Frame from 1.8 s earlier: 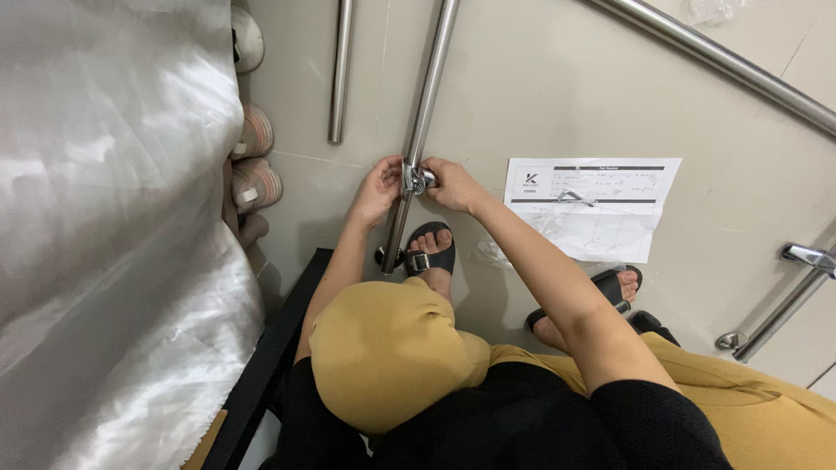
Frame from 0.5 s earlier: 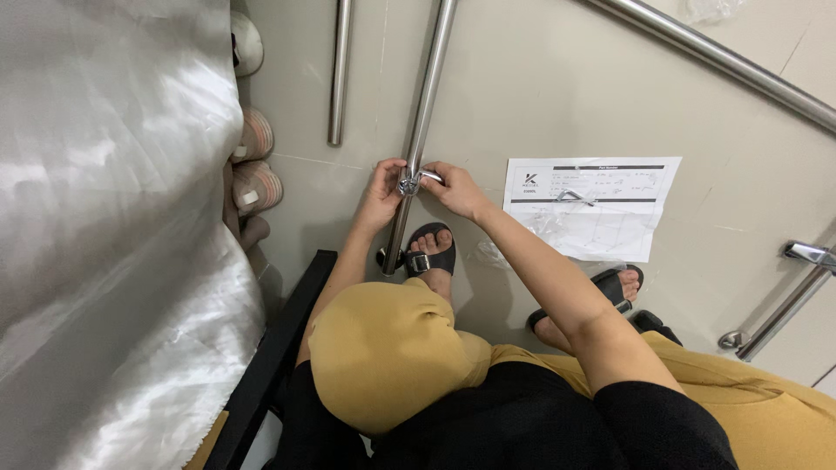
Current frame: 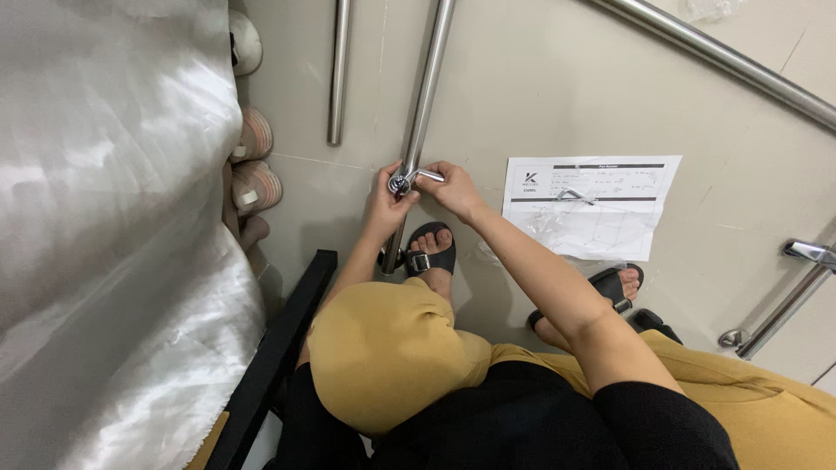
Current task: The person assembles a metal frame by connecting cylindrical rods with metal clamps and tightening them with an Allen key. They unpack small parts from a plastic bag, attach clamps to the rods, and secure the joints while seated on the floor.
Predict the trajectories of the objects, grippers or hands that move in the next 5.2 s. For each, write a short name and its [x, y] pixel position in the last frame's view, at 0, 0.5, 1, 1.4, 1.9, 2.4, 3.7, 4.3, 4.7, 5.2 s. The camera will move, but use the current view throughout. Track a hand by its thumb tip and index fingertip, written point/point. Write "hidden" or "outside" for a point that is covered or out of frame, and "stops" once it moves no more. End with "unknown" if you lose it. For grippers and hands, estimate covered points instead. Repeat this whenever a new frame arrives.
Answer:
small Allen key: [575, 196] [575, 196] [575, 196] [575, 196] [575, 196] [570, 188] [421, 190] stops
left hand: [417, 193]/[402, 163] [419, 178]/[399, 162] [397, 173]/[409, 183] [404, 173]/[413, 179] [401, 173]/[410, 182] [397, 172]/[403, 183] [383, 176]/[411, 174] [386, 176]/[413, 173] stops
right hand: [420, 179]/[424, 175] [432, 168]/[424, 180] [438, 171]/[424, 180] [440, 173]/[426, 178] [530, 171]/[522, 158] [575, 197]/[578, 189] [434, 190]/[433, 188] [426, 185]/[426, 195] [425, 186]/[425, 191] [430, 189]/[430, 185]

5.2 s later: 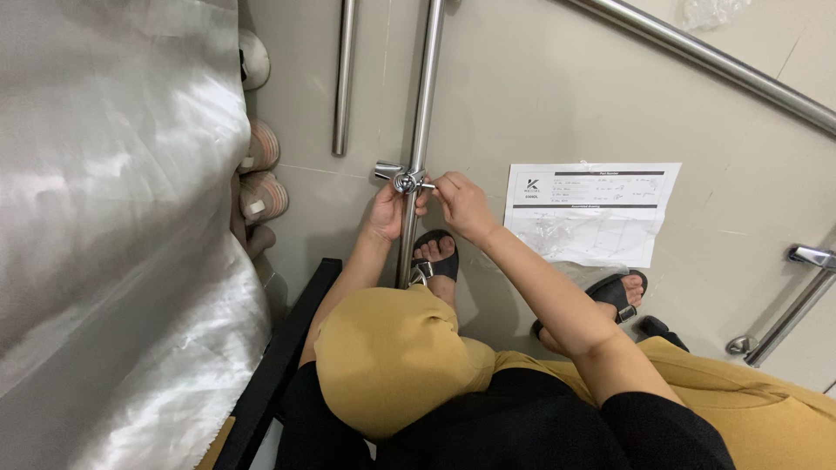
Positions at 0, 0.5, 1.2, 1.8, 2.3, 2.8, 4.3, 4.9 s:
steel base tube with chrome Y-connector and feet: [414, 171] [417, 172] [419, 173] [422, 173] [419, 176] [397, 156] [358, 119] [345, 105]
small Allen key: [427, 185] [429, 183] [442, 192] [441, 193] [441, 182] [491, 170] [542, 158] [542, 158]
long steel rod: [725, 64] [725, 64] [725, 64] [725, 64] [725, 64] [725, 64] [679, 128] [704, 167]
left hand: [396, 176]/[424, 175] [398, 174]/[425, 176] [403, 176]/[420, 181] [406, 177]/[424, 182] [404, 177]/[417, 184] [392, 165]/[402, 174] [365, 124]/[371, 134] [354, 107]/[351, 112]
right hand: [437, 191]/[437, 187] [440, 188]/[436, 179] [441, 183]/[447, 197] [440, 178]/[444, 196] [442, 185]/[437, 185] [490, 180]/[494, 178] [647, 163]/[658, 138] [647, 175]/[661, 155]

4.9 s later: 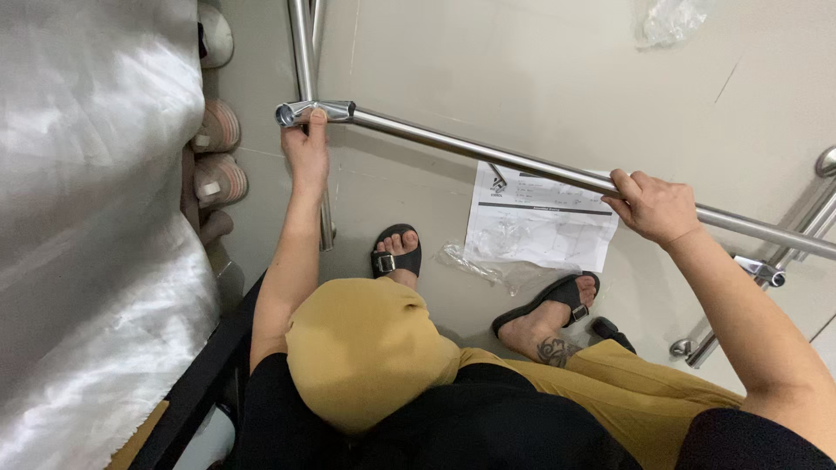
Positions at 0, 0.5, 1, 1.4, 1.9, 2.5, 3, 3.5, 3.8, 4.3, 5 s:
steel base tube with chrome Y-connector and feet: [311, 107] [318, 113] [322, 114] [324, 113] [354, 123] [371, 126] [372, 126] [378, 129] stops
long steel rod: [634, 193] [639, 183] [638, 184] [640, 179] [643, 179] [648, 182] stops
left hand: [320, 110]/[318, 114] [332, 117]/[310, 108] [331, 119]/[331, 127] [332, 117]/[332, 124] [365, 129]/[351, 123] [380, 133]/[375, 136] [379, 133]/[383, 140] [389, 136]/[375, 132] [387, 137]/[366, 126] stops
right hand: [604, 198]/[617, 180] [617, 189]/[628, 174] [615, 192]/[621, 173] [608, 183]/[611, 164] [491, 163]/[489, 143] [428, 157]/[417, 127] [430, 160]/[410, 130] [435, 162]/[420, 130] [434, 160]/[419, 130] [433, 161]/[419, 130] [426, 161]/[417, 133]

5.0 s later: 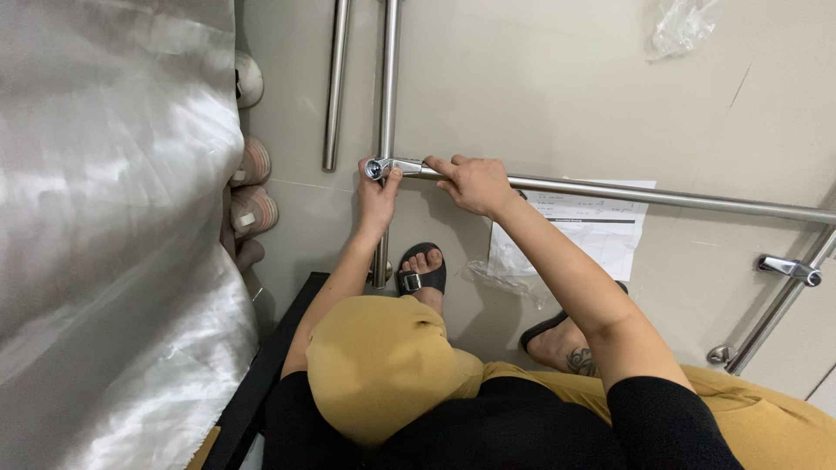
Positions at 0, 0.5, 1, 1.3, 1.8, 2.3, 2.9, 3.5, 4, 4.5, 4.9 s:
steel base tube with chrome Y-connector and feet: [385, 161] [386, 161] [386, 163] [386, 162] [396, 169] [402, 166] [400, 167] [390, 169] [366, 167] [361, 168] [435, 155]
long steel rod: [657, 196] [656, 194] [652, 194] [654, 195] [644, 200] [643, 202] [645, 208] [638, 203] [641, 208] [656, 214] [698, 221]
left hand: [398, 169]/[379, 159] [395, 162]/[383, 160] [402, 167]/[378, 161] [404, 165]/[379, 158] [415, 174]/[392, 171] [414, 184]/[397, 158] [411, 179]/[393, 161] [405, 183]/[393, 167] [384, 181]/[371, 163] [384, 197]/[348, 146] [436, 220]/[420, 219]
right hand: [438, 184]/[428, 159] [437, 186]/[429, 161] [436, 186]/[431, 160] [429, 183]/[430, 160] [431, 184]/[441, 165] [428, 187]/[445, 169] [426, 186]/[440, 169] [454, 179]/[450, 171] [516, 198]/[521, 183] [626, 230]/[612, 182] [807, 230]/[828, 209]

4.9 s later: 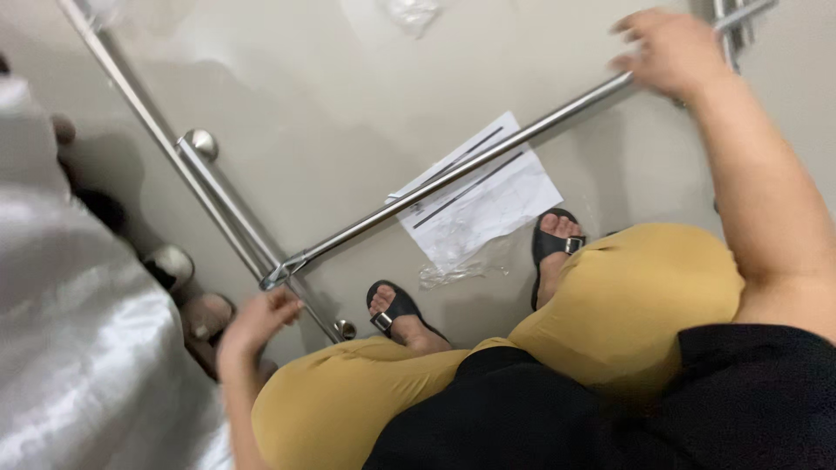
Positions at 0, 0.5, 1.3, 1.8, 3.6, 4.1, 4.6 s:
long steel rod: [525, 134] [534, 119] [540, 124] [534, 132] [533, 138] [534, 138] [572, 107]
steel base tube with chrome Y-connector and feet: [725, 39] [725, 39] [743, 40] [758, 38] [768, 35] [770, 21] [772, 7]
left hand: [300, 305]/[297, 310] [492, 157]/[503, 117] [512, 152]/[519, 126] [505, 157]/[512, 132] [506, 160]/[512, 136] [506, 160]/[511, 137] [596, 110]/[610, 73]
right hand: [619, 67]/[621, 32] [713, 116]/[751, 74] [719, 48]/[733, 37] [746, 36]/[750, 32] [778, 33]/[784, 30] unknown

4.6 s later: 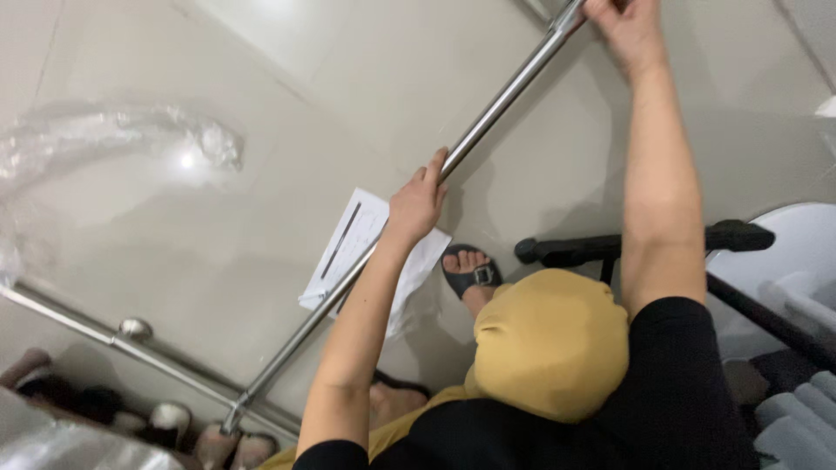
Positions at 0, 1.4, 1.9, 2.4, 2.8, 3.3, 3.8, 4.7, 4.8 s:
long steel rod: [417, 200] [417, 175] [419, 175] [420, 181] [419, 181] [418, 180] [424, 187] [435, 194] [435, 195]
steel base tube with chrome Y-connector and feet: [575, 10] outside outside outside outside outside [573, 1] [590, 15] [589, 15]
left hand: [443, 190]/[439, 152] [433, 176]/[433, 133] [439, 173]/[438, 130] [441, 174]/[441, 132] [441, 172]/[441, 131] [439, 170]/[440, 128] [448, 173]/[450, 133] [460, 179]/[463, 139] [461, 180]/[464, 140]
right hand: [586, 1]/outside outside outside outside outside outside [578, 2]/outside [591, 17]/outside [592, 18]/outside

